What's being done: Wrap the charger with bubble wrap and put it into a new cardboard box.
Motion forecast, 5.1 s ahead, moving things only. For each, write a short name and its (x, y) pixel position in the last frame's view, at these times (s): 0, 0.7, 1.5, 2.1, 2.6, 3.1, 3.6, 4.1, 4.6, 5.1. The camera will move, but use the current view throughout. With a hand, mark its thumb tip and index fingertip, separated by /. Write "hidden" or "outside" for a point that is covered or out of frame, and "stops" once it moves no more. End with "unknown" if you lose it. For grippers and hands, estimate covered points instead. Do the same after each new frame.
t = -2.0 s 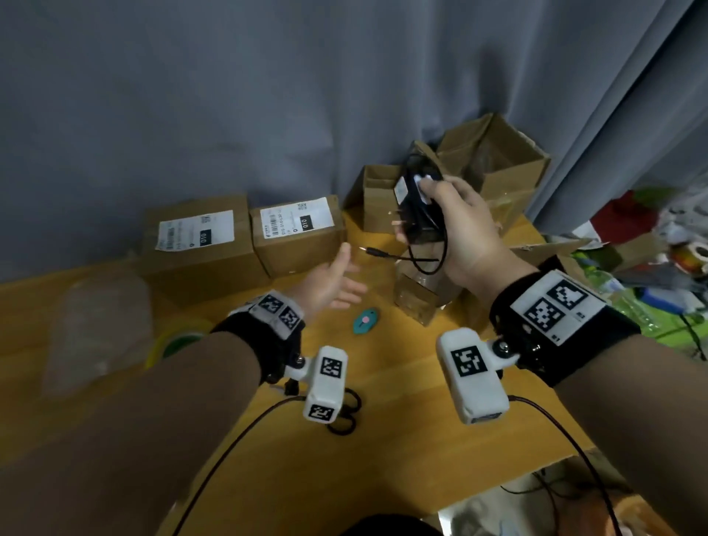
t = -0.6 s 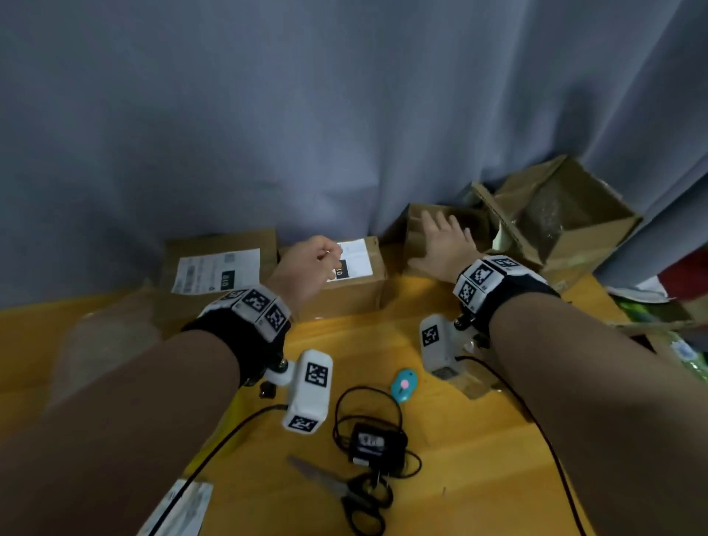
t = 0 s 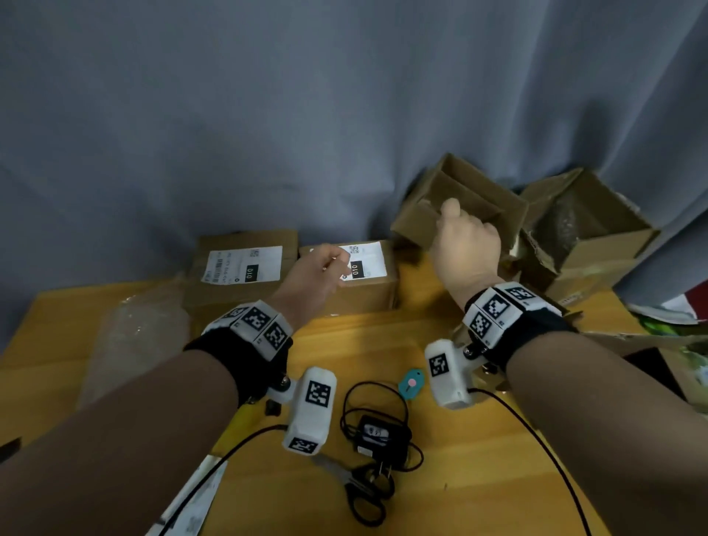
small plain cardboard box: (457, 209) (326, 320) (292, 385) stops
clear bubble wrap sheet: (138, 337) (138, 337) (149, 337) (148, 334) (117, 330) (226, 320) (311, 315) (287, 290) (281, 343) (279, 360)
left hand: (345, 252)/(351, 258) (199, 356)/(205, 347) (150, 402)/(170, 370) (145, 372)/(153, 370) (83, 313)/(83, 328) (144, 339)/(101, 302) (258, 328)/(261, 330) (234, 320)/(249, 322) (238, 346)/(227, 339) (240, 364)/(225, 389)
right hand: (446, 239)/(448, 223) (316, 369)/(289, 344) (202, 353)/(208, 350) (199, 334)/(205, 332) (125, 375)/(148, 317) (237, 324)/(222, 321) (353, 291)/(349, 304) (335, 326)/(335, 325) (319, 333)/(317, 336) (316, 368)/(301, 353)

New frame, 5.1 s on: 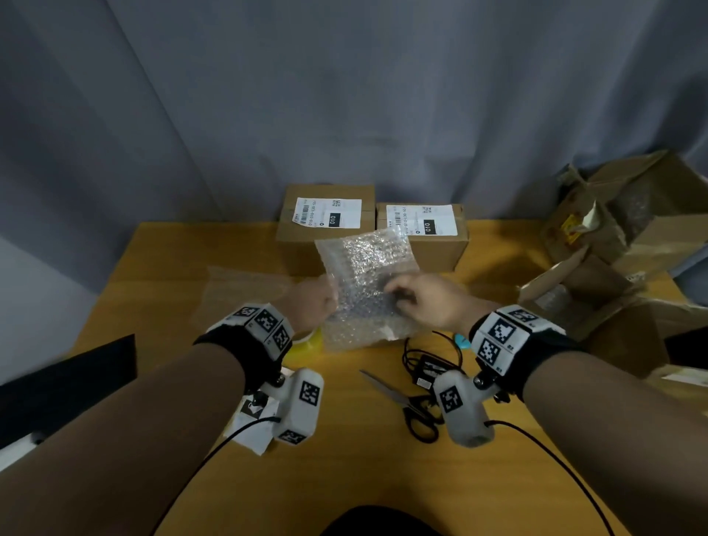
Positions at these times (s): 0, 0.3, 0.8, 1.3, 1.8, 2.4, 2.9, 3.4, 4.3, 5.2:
black charger with cable: (434, 372) (434, 372) (425, 373) (463, 341) (503, 199) (436, 245) (400, 228) (412, 234) (388, 265) (386, 268)
clear bubble wrap sheet: (370, 287) (369, 286) (377, 293) (376, 297) (371, 320) (371, 320) (371, 320) (371, 320) (358, 300) (359, 286)
left hand: (333, 289)/(323, 306) (331, 290)/(326, 280) (340, 294)/(326, 284) (337, 296)/(321, 273) (400, 225)/(369, 196) (376, 219)/(384, 229) (390, 209)/(380, 240) (383, 222)/(379, 235) (375, 328)/(361, 308) (338, 292)/(329, 309)
right hand: (398, 301)/(384, 288) (399, 299)/(383, 290) (407, 409)/(414, 352) (444, 347)/(450, 321) (476, 186)/(463, 162) (421, 220)/(397, 224) (406, 186)/(384, 205) (409, 193)/(402, 208) (374, 255)/(387, 229) (372, 271)/(377, 245)

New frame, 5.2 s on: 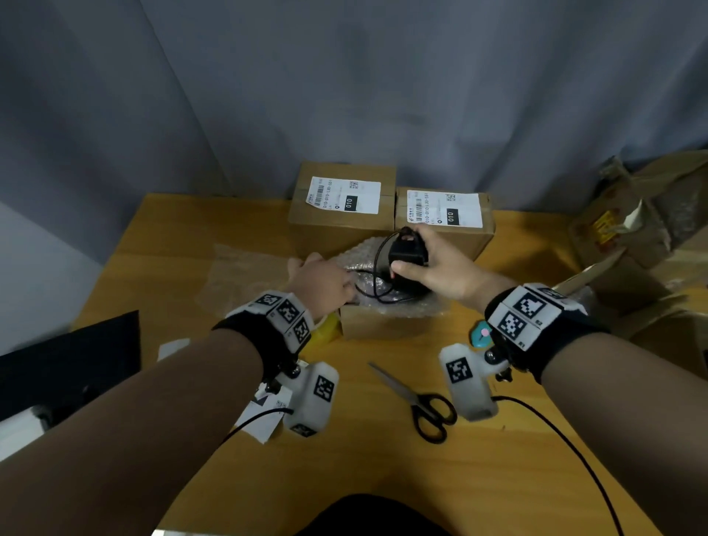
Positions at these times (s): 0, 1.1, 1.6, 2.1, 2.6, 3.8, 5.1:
black charger with cable: (408, 263) (424, 266) (390, 290) (375, 304) (375, 304) (375, 304) hidden
clear bubble wrap sheet: (376, 279) (384, 265) (395, 269) (395, 261) (378, 295) (370, 299) (386, 302)
clear bubble wrap sheet: (243, 279) (243, 279) (243, 279) (243, 279) (243, 279) (243, 283) (383, 256)
left hand: (351, 282)/(341, 299) (370, 238)/(350, 200) (355, 270)/(355, 268) (352, 277)/(354, 268) (351, 287)/(369, 288) (295, 318)/(293, 314) (373, 196)/(373, 185)
right hand: (390, 263)/(397, 234) (411, 258)/(418, 234) (391, 290)/(382, 260) (403, 260)/(426, 220) (381, 299)/(390, 312) (383, 283)/(400, 305) (409, 232)/(409, 236)

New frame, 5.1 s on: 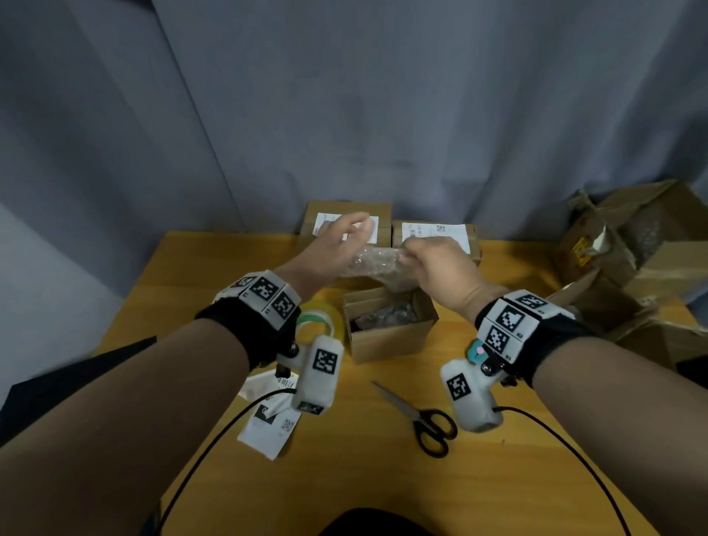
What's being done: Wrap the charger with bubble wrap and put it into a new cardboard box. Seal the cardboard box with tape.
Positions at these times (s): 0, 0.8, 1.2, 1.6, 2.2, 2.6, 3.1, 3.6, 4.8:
clear bubble wrap sheet: (379, 265) (377, 304) (391, 299) (393, 303) (388, 313) (384, 311) (384, 311) (384, 311) hidden
left hand: (371, 225)/(371, 216) (356, 304)/(361, 286) (400, 348)/(390, 311) (402, 340)/(391, 318) (387, 336)/(365, 331) (349, 301)/(346, 300) (382, 353)/(372, 315) (376, 342)/(369, 319) (360, 348)/(377, 309)
right hand: (403, 255)/(403, 259) (399, 302)/(397, 300) (410, 285)/(398, 287) (392, 329)/(386, 320) (390, 329)/(396, 317) (394, 302)/(403, 327) (404, 323)/(395, 290) (395, 342)/(398, 305) (402, 356)/(399, 303)

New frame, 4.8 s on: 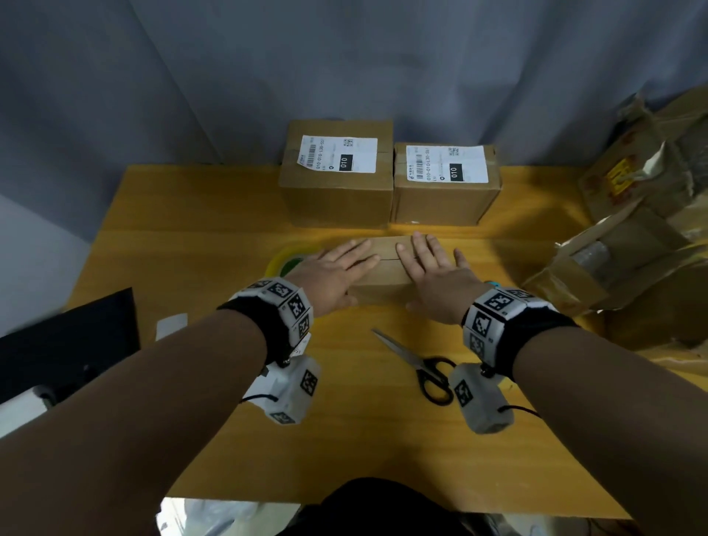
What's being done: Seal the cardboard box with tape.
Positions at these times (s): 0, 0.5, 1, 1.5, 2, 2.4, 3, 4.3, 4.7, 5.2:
yellow packing tape roll: (292, 265) (297, 264) (361, 186) (457, 194) (460, 221) (467, 243) (459, 233) (435, 230) (415, 246) (433, 232)
left hand: (358, 297)/(377, 252) (317, 283)/(306, 272) (354, 195)/(353, 197) (418, 175)/(413, 135) (405, 162)/(395, 185) (413, 171)/(393, 170) (369, 170)/(371, 172) (322, 185)/(329, 200) (320, 230)/(317, 242) (319, 194)/(308, 193)
right hand: (406, 303)/(402, 245) (400, 280)/(396, 241) (374, 167)/(368, 189) (419, 193)/(422, 172) (415, 203)/(419, 188) (420, 182)/(419, 189) (420, 172)/(429, 181) (388, 194)/(423, 201) (373, 221)/(407, 219) (396, 186)/(423, 191)

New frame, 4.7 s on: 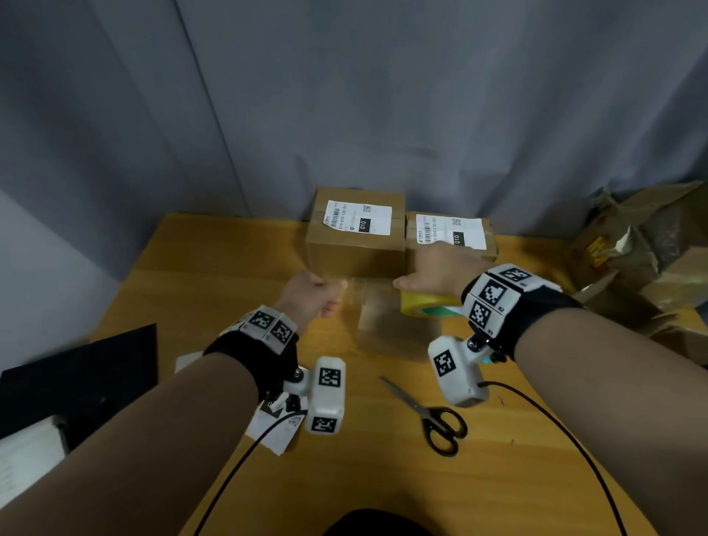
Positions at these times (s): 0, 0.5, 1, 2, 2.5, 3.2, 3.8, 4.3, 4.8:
small plain cardboard box: (396, 322) (396, 322) (396, 322) (396, 322) (396, 322) (395, 329) (395, 330) (401, 325) (369, 318)
yellow packing tape roll: (436, 301) (449, 293) (449, 315) (426, 313) (424, 314) (427, 312) (430, 305) (484, 328) (443, 326)
left hand: (344, 281)/(339, 292) (346, 252)/(336, 250) (362, 284)/(340, 282) (362, 298)/(340, 300) (360, 293)/(340, 304) (376, 294)/(365, 291) (373, 310)/(375, 285) (380, 306)/(378, 280) (403, 353)/(391, 285)
right hand: (392, 277)/(419, 277) (413, 250)/(437, 256) (412, 273)/(429, 286) (393, 274)/(406, 277) (393, 274)/(406, 277) (400, 262)/(409, 274) (421, 264)/(442, 293) (451, 288)/(479, 296) (414, 286)/(439, 306)

